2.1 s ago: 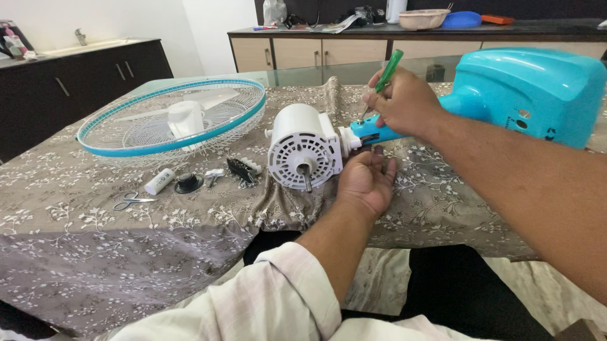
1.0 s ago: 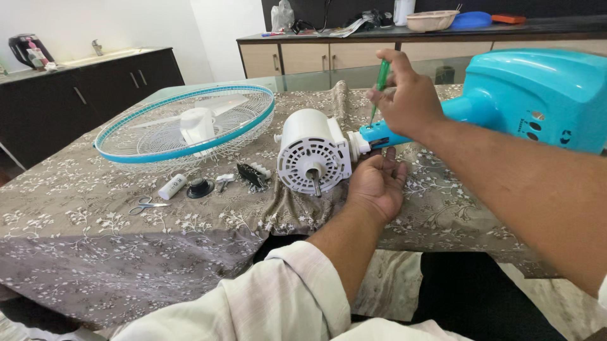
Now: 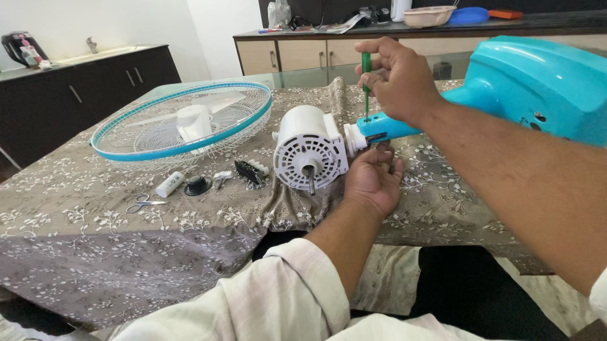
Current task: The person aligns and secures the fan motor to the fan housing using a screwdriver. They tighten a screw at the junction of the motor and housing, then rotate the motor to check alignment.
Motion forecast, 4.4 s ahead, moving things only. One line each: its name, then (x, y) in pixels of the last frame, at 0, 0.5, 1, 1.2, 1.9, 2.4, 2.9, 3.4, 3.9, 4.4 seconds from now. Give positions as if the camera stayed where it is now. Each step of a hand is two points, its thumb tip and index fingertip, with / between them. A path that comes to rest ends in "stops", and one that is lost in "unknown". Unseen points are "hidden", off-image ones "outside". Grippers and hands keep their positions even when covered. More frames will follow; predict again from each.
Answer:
green screwdriver: (366, 81) (369, 88) (369, 89) (369, 88) (370, 85) (367, 86) (382, 83) (381, 85) (375, 83) (371, 85)
left hand: (385, 154)/(380, 140) (384, 149)/(383, 144) (379, 146)/(379, 142) (377, 145)/(379, 142) (379, 145)/(380, 142) (378, 145)/(380, 142) (379, 146)/(380, 143) (375, 143)/(378, 141) stops
right hand: (365, 78)/(358, 49) (362, 86)/(366, 58) (363, 77)/(365, 55) (362, 81)/(368, 59) (362, 75)/(371, 50) (354, 90)/(372, 65) (374, 77)/(393, 49) (372, 73)/(388, 55) (372, 67)/(370, 49) (368, 75)/(373, 45)

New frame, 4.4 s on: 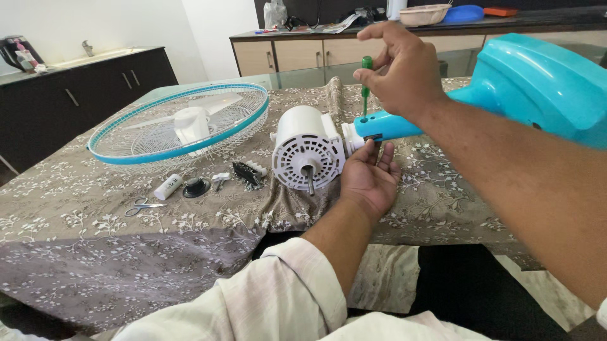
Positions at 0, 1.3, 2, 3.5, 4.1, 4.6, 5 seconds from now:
turquoise fan housing: (514, 90) (509, 91) (500, 94) (497, 89) (494, 91) (485, 87) (492, 90)
right hand: (362, 75)/(366, 45) (372, 69)/(379, 56) (349, 77)/(357, 66) (364, 75)/(365, 53) (371, 73)/(373, 54) (357, 68)/(357, 54) (358, 78)/(368, 57)

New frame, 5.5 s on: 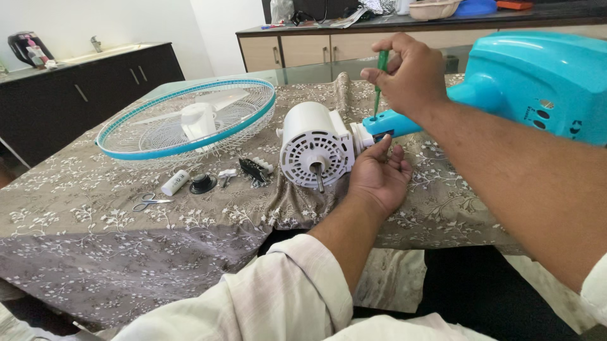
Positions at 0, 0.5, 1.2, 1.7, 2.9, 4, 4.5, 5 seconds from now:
green screwdriver: (379, 83) (382, 83) (382, 85) (377, 82) (383, 85) (376, 81) (445, 108) (447, 150)
turquoise fan housing: (510, 84) (509, 86) (507, 88) (508, 83) (510, 86) (505, 88) (515, 99) (515, 99)
left hand: (386, 137)/(386, 139) (386, 137)/(385, 139) (385, 138)/(385, 140) (386, 138)/(386, 139) (386, 136)/(386, 138) (390, 138)/(389, 138) (386, 140)/(386, 140) (398, 140)/(402, 141)
right hand: (368, 75)/(380, 53) (374, 63)/(387, 50) (382, 64)/(390, 52) (374, 67)/(372, 49) (379, 72)/(386, 56) (363, 82)/(380, 55) (448, 96)/(469, 76) (440, 156)/(447, 143)

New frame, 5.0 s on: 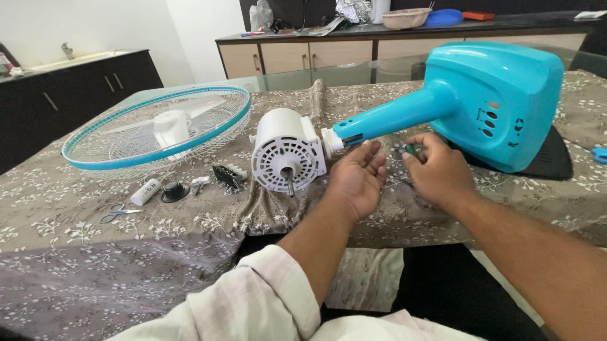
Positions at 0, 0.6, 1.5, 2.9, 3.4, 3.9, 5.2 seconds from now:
green screwdriver: (412, 152) (425, 156) (272, 134) (204, 205) stops
white fan motor: (289, 152) (289, 152) (289, 152) (288, 146) (288, 146) (302, 121) (305, 126)
black base plate: (543, 159) (543, 159) (543, 159) (543, 159) (505, 162) (495, 163) (529, 163)
left hand: (367, 143)/(372, 144) (417, 174)/(407, 152) (270, 153)/(270, 138) (304, 172)/(304, 192) (301, 163)/(302, 184) (311, 136)/(307, 149) (312, 141)/(314, 154)
right hand: (406, 157)/(413, 145) (426, 138)/(435, 136) (397, 165)/(411, 165) (535, 123)/(546, 126) (522, 164)/(533, 161) (524, 171)/(533, 161) (528, 152)/(550, 145)

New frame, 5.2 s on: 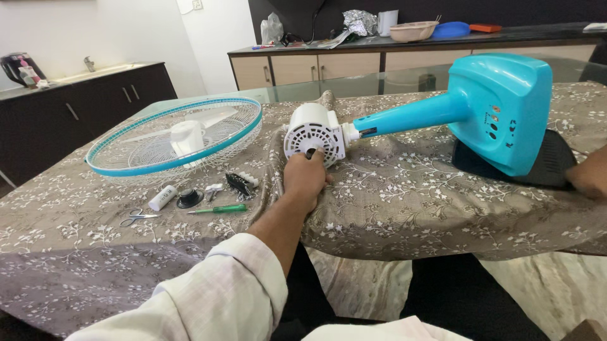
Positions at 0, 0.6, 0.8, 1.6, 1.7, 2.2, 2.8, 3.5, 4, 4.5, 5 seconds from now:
white fan motor: (315, 135) (313, 137) (312, 138) (309, 138) (308, 137) (310, 138) (310, 137) (312, 139) (306, 144) stops
turquoise fan housing: (477, 110) (476, 110) (475, 111) (466, 106) (466, 107) (474, 111) (474, 111) (479, 108) (370, 135) stops
black base plate: (536, 169) (533, 168) (531, 168) (537, 149) (543, 144) (556, 140) hidden hidden hidden hidden hidden
left hand: (322, 149)/(323, 161) (321, 150)/(322, 165) (319, 152)/(320, 165) (317, 151)/(318, 165) (317, 151)/(318, 164) (324, 152)/(323, 163) (321, 153)/(321, 164) (320, 159)/(318, 165) (251, 197)/(244, 197) (212, 219)/(211, 210) (219, 212)/(215, 204)
right hand: (538, 160)/(561, 153) (534, 153)/(558, 151) (533, 148)/(555, 147) (531, 140)/(553, 143) (532, 139)/(553, 143) (534, 136)/(555, 143) (523, 123)/(533, 134) (488, 136)/(541, 123) (325, 200)/(331, 193) (273, 212)/(279, 204) (276, 210)/(286, 207)

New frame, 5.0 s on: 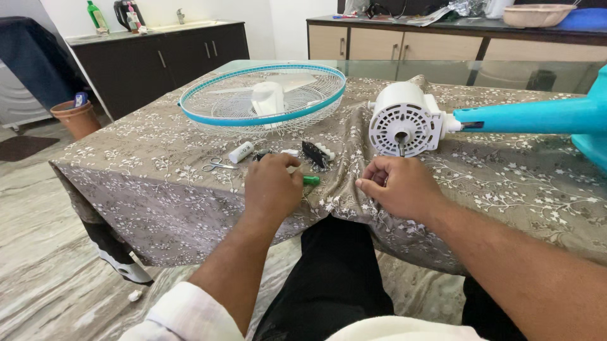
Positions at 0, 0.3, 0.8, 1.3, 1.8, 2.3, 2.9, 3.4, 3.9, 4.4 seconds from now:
left hand: (299, 173)/(295, 164) (322, 170)/(318, 151) (289, 154)/(281, 143) (307, 158)/(306, 150) (310, 161)/(310, 153) (314, 166)/(316, 159) (312, 155)/(308, 154) (301, 145)/(305, 148) (307, 156)/(304, 145) (307, 155)/(303, 150)
right hand: (360, 184)/(369, 183) (360, 185)/(368, 181) (361, 188)/(368, 185) (318, 174)/(323, 149) (324, 172)/(331, 163) (326, 175)/(329, 160) (325, 171)/(329, 160) (329, 163)/(332, 163) (340, 155)/(336, 160) (342, 150)/(337, 161)

